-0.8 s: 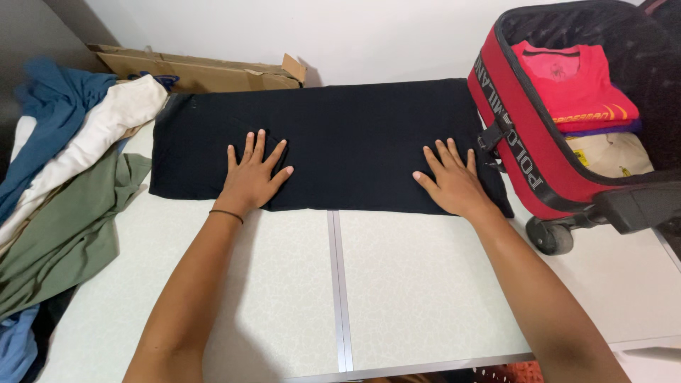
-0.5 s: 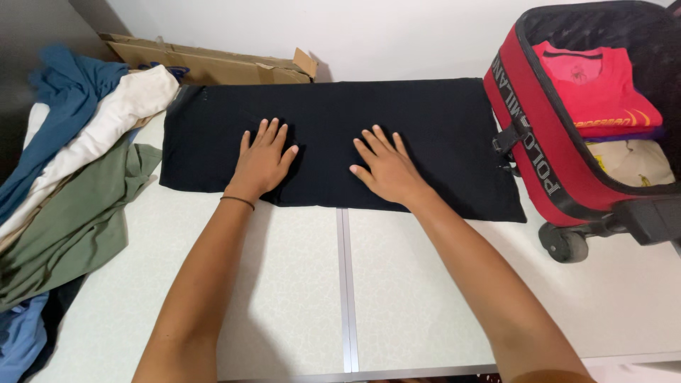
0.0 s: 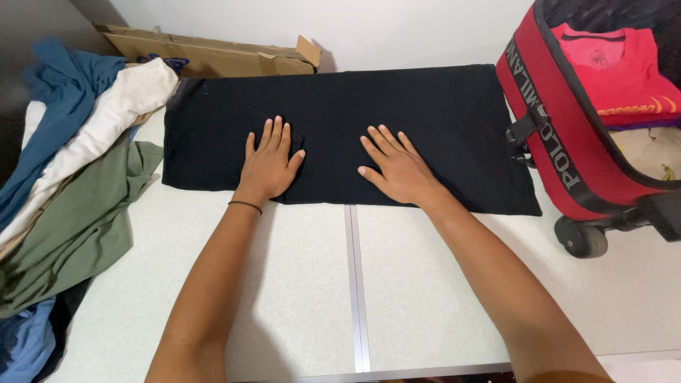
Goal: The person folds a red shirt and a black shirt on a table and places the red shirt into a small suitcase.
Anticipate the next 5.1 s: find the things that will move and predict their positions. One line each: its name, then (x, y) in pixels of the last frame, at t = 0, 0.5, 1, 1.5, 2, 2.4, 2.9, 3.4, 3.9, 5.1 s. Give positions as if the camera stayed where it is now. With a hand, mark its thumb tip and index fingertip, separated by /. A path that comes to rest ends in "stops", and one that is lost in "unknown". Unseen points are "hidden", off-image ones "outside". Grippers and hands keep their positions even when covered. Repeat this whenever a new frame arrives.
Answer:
left hand: (301, 151)/(285, 125) (334, 158)/(326, 133) (330, 165)/(321, 137) (375, 159)/(369, 133) (376, 164)/(366, 132) (423, 175)/(421, 143) (410, 171)/(403, 137) (399, 172)/(392, 139) (319, 132)/(315, 120) (238, 175)/(235, 168)
right hand: (361, 169)/(365, 137) (399, 163)/(406, 135) (404, 159)/(409, 132) (390, 157)/(396, 131) (431, 161)/(440, 136) (453, 156)/(459, 135) (472, 156)/(485, 135) (477, 158)/(491, 137) (439, 171)/(445, 146) (430, 188)/(429, 163)

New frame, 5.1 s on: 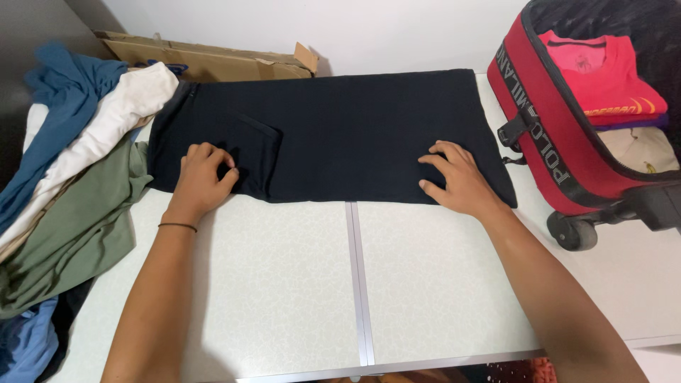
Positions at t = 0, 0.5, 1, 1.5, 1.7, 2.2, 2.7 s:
left hand: (235, 174)/(231, 167) (210, 180)/(215, 172) (207, 180)/(214, 173) (192, 194)/(202, 186) (191, 207)/(197, 192) (163, 155)/(174, 146) (185, 158)/(181, 156)
right hand: (422, 185)/(421, 162) (458, 203)/(424, 176) (461, 184)/(435, 172) (469, 197)/(450, 184) (469, 194)/(454, 175) (495, 149)/(472, 140) (457, 130)/(450, 123)

